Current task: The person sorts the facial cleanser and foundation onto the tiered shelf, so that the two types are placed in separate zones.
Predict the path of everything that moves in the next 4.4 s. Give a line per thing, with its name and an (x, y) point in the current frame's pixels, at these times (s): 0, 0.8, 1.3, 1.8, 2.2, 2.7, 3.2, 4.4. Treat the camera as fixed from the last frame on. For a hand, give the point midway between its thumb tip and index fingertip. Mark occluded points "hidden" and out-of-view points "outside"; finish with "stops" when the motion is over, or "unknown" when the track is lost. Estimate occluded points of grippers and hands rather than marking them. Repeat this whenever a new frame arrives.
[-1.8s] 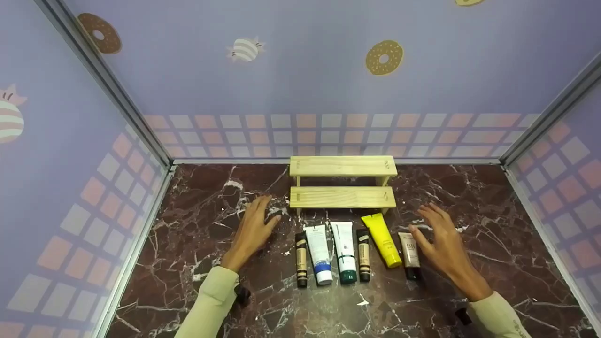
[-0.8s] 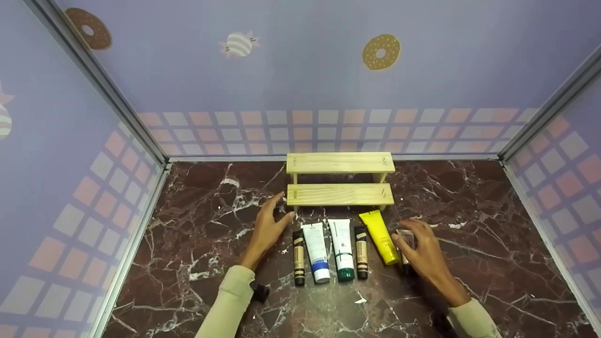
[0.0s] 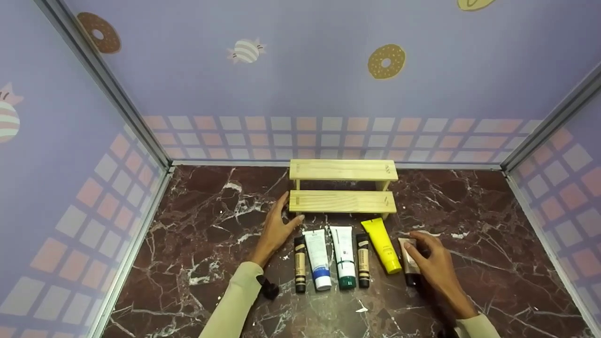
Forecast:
beige BB cream tube with dark cap: (410, 261) (410, 261) (409, 260) (409, 257) (410, 257) (410, 251) (418, 243) (418, 220)
right hand: (404, 235) (409, 241) (411, 243) (407, 245) (405, 248) (407, 249) (413, 239) (414, 213)

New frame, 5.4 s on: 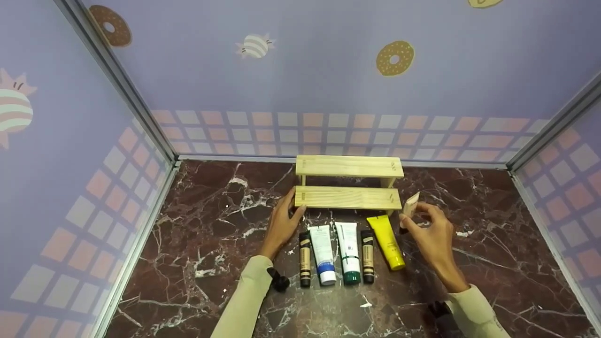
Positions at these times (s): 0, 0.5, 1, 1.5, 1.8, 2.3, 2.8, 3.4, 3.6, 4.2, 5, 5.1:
beige BB cream tube with dark cap: (408, 210) (400, 209) (388, 206) (380, 198) (377, 194) (375, 191) (370, 188) (358, 179) (353, 174) (341, 164) (332, 156) (331, 155)
right hand: (404, 208) (397, 206) (384, 203) (375, 196) (372, 192) (371, 189) (366, 185) (353, 175) (349, 171) (337, 161) (327, 152) (326, 151)

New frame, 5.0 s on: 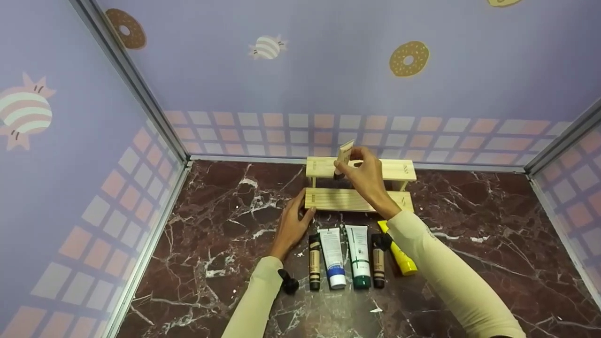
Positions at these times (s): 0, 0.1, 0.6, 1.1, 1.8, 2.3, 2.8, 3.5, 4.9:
right hand: (338, 154) (338, 153) (333, 150) (331, 147) (331, 148) (340, 155) (356, 164) (370, 173) (377, 204)

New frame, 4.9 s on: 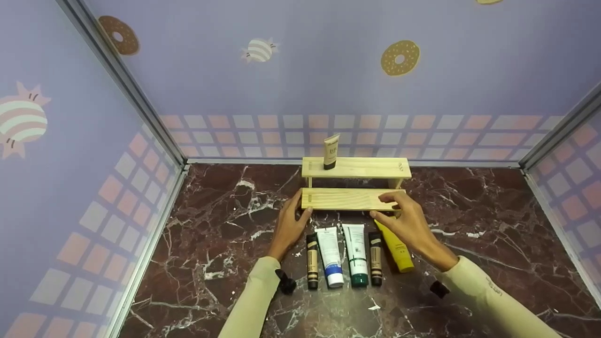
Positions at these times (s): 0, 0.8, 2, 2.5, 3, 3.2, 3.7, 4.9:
right hand: (372, 202) (373, 220) (373, 240) (370, 243) (369, 243) (369, 243) (369, 240) (375, 230)

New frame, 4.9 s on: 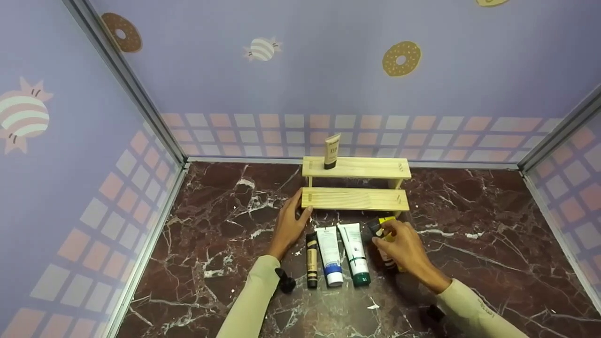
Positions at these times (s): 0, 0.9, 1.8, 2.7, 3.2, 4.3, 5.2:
black and tan foundation tube: (383, 250) (379, 233) (383, 206) (384, 178) (382, 164) (369, 151) (363, 150)
right hand: (375, 230) (376, 223) (381, 198) (382, 169) (382, 156) (366, 141) (360, 141)

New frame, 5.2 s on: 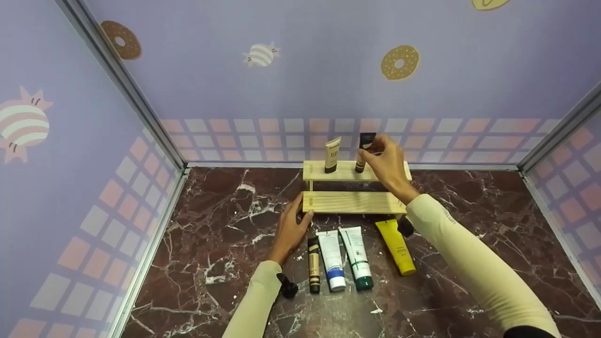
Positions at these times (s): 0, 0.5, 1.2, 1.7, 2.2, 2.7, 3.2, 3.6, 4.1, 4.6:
right hand: (360, 144) (360, 150) (366, 171) (358, 191) (345, 204) (334, 214) (323, 224) (318, 232) (314, 235) (310, 241)

